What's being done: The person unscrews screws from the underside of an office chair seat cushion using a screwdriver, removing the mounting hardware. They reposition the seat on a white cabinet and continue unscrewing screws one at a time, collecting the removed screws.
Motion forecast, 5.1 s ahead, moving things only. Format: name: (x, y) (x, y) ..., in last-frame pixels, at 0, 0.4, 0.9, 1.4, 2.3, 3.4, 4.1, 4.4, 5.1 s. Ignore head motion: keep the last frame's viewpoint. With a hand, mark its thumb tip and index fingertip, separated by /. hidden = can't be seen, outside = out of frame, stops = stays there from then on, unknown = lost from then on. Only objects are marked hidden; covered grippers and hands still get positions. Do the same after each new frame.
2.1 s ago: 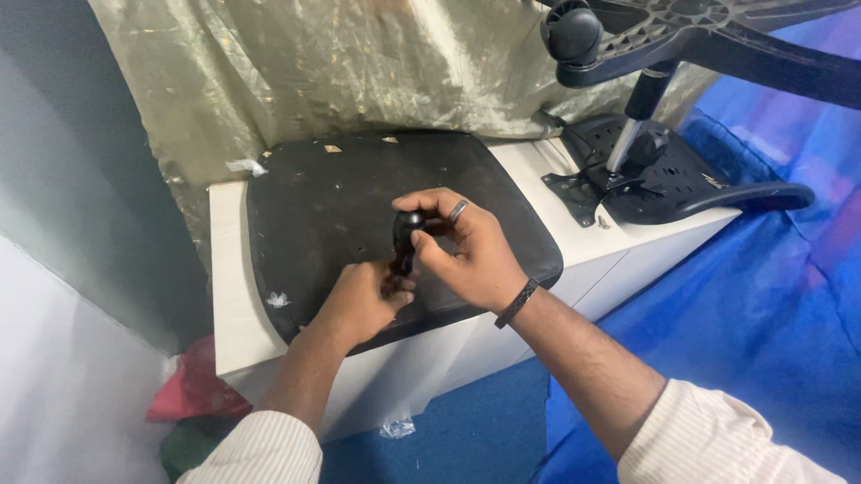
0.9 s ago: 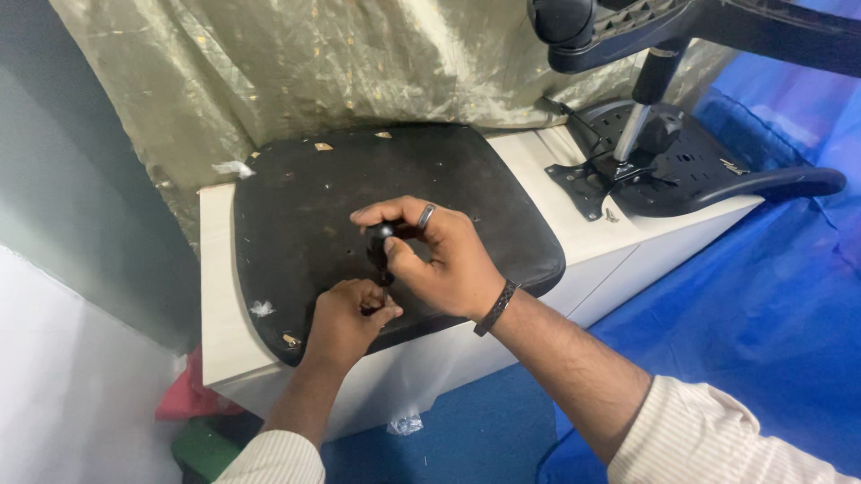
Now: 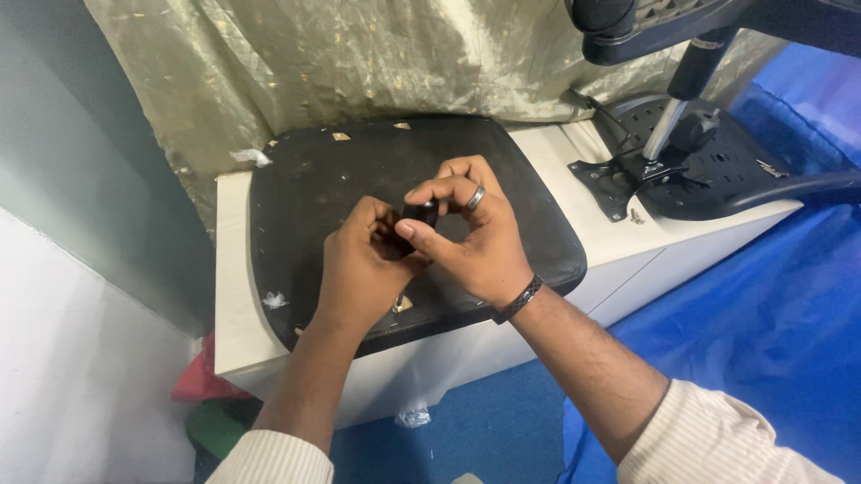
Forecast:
black-handled screwdriver: (412, 239) (417, 238) (416, 232) (414, 235) (409, 239) (418, 229) (421, 223) (413, 219) (409, 227)
left hand: (432, 247)/(402, 228) (431, 255)/(412, 231) (428, 251)/(418, 232) (438, 245)/(418, 230) (433, 241)/(405, 215) (437, 239)/(427, 224) (434, 246)/(403, 221) (427, 232)/(415, 209) (435, 234)/(411, 210)
right hand: (406, 227)/(413, 202) (424, 224)/(418, 191) (430, 212)/(418, 186) (419, 208)/(419, 184) (414, 213)/(410, 193) (423, 186)/(422, 159) (429, 177)/(417, 165) (427, 182)/(419, 164) (425, 191)/(416, 174)

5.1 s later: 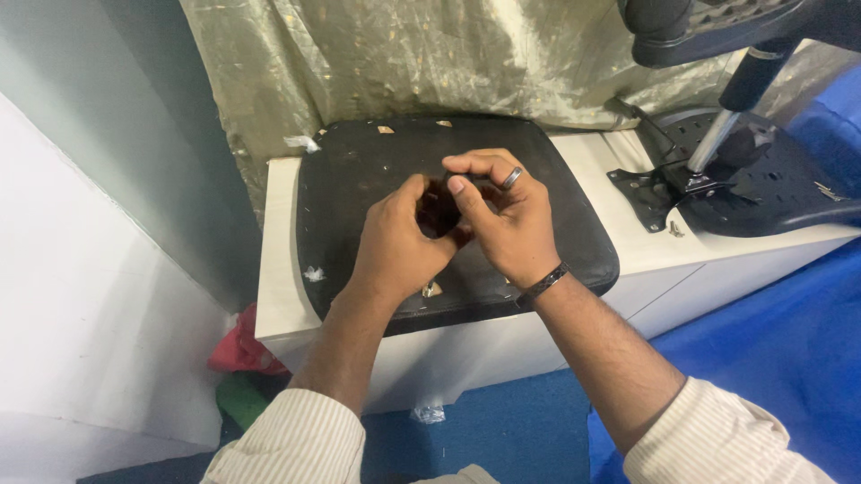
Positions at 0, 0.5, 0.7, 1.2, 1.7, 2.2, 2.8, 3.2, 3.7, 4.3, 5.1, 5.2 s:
left hand: (467, 226)/(445, 202) (467, 234)/(456, 205) (464, 234)/(438, 221) (468, 231)/(447, 200) (471, 239)/(449, 205) (449, 235)/(442, 228) (456, 229)/(446, 211) (457, 246)/(447, 211) (454, 231)/(444, 199) (458, 231)/(450, 218) stops
right hand: (460, 184)/(453, 167) (471, 183)/(460, 166) (457, 190)/(454, 167) (459, 183)/(452, 166) (473, 175)/(459, 163) (456, 177)/(449, 163) (451, 183)/(448, 163) (442, 185)/(440, 163) (452, 182)/(438, 170) (447, 187)/(443, 165) (465, 178)/(452, 160) (453, 184)/(450, 159)

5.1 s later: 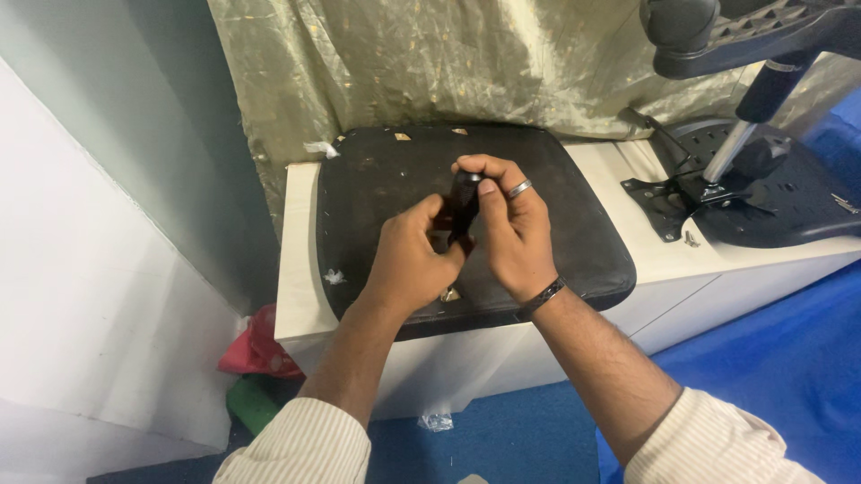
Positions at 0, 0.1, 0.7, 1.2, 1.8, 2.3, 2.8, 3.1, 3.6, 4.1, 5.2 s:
black-handled screwdriver: (460, 219) (460, 222) (469, 217) (469, 228) (479, 224) (478, 224) (468, 231) (472, 229) (461, 232) (459, 233) (507, 200)
small metal screw: (445, 294) (445, 295) (443, 299) hidden hidden hidden hidden hidden hidden (446, 297) (461, 254)
left hand: (472, 238)/(459, 222) (470, 235)/(457, 221) (475, 236)/(452, 220) (485, 239)/(461, 226) (488, 236)/(475, 225) (484, 243)/(474, 233) (473, 244)/(452, 234) (477, 243)/(465, 233) (475, 245)/(451, 236) (478, 239)/(447, 227) (439, 249)/(437, 226)
right hand: (477, 187)/(464, 169) (466, 193)/(463, 168) (465, 209)/(492, 170) (473, 201)/(496, 177) (488, 203)/(495, 176) (493, 204)/(491, 178) (472, 206)/(477, 182) (477, 208)/(480, 179) (473, 209)/(472, 182) (460, 213)/(463, 187) (511, 179)/(535, 144)

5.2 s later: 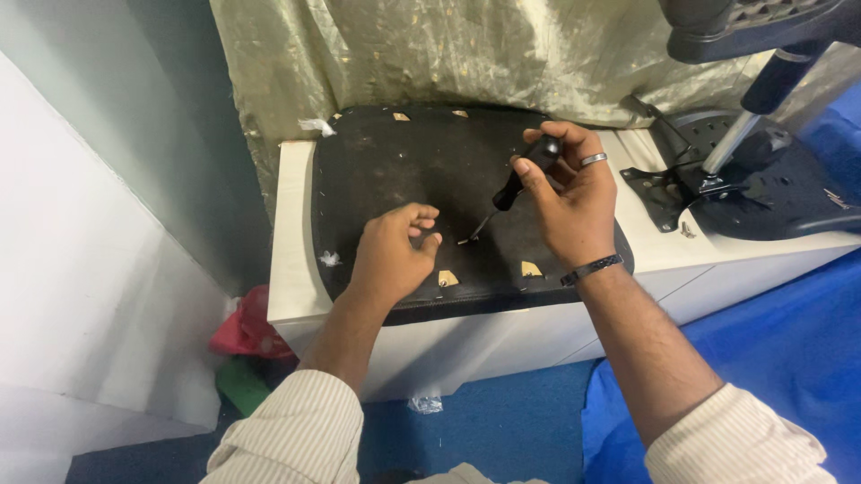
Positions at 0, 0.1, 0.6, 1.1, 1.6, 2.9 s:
black-handled screwdriver: (513, 187) (511, 186) (567, 187) (554, 207) (580, 194) (683, 264)
small metal screw: (463, 242) (463, 242) (460, 235) (504, 206) (547, 191) hidden
left hand: (440, 236)/(437, 212) (444, 255)/(438, 226) (459, 244)/(449, 242) (496, 213)/(496, 211) (540, 185)/(546, 178) (623, 251)/(609, 231)
right hand: (518, 165)/(544, 130) (521, 163)/(547, 130) (576, 138)/(588, 114) (530, 198)/(525, 192) (548, 199)/(554, 193) (668, 265)/(671, 260)

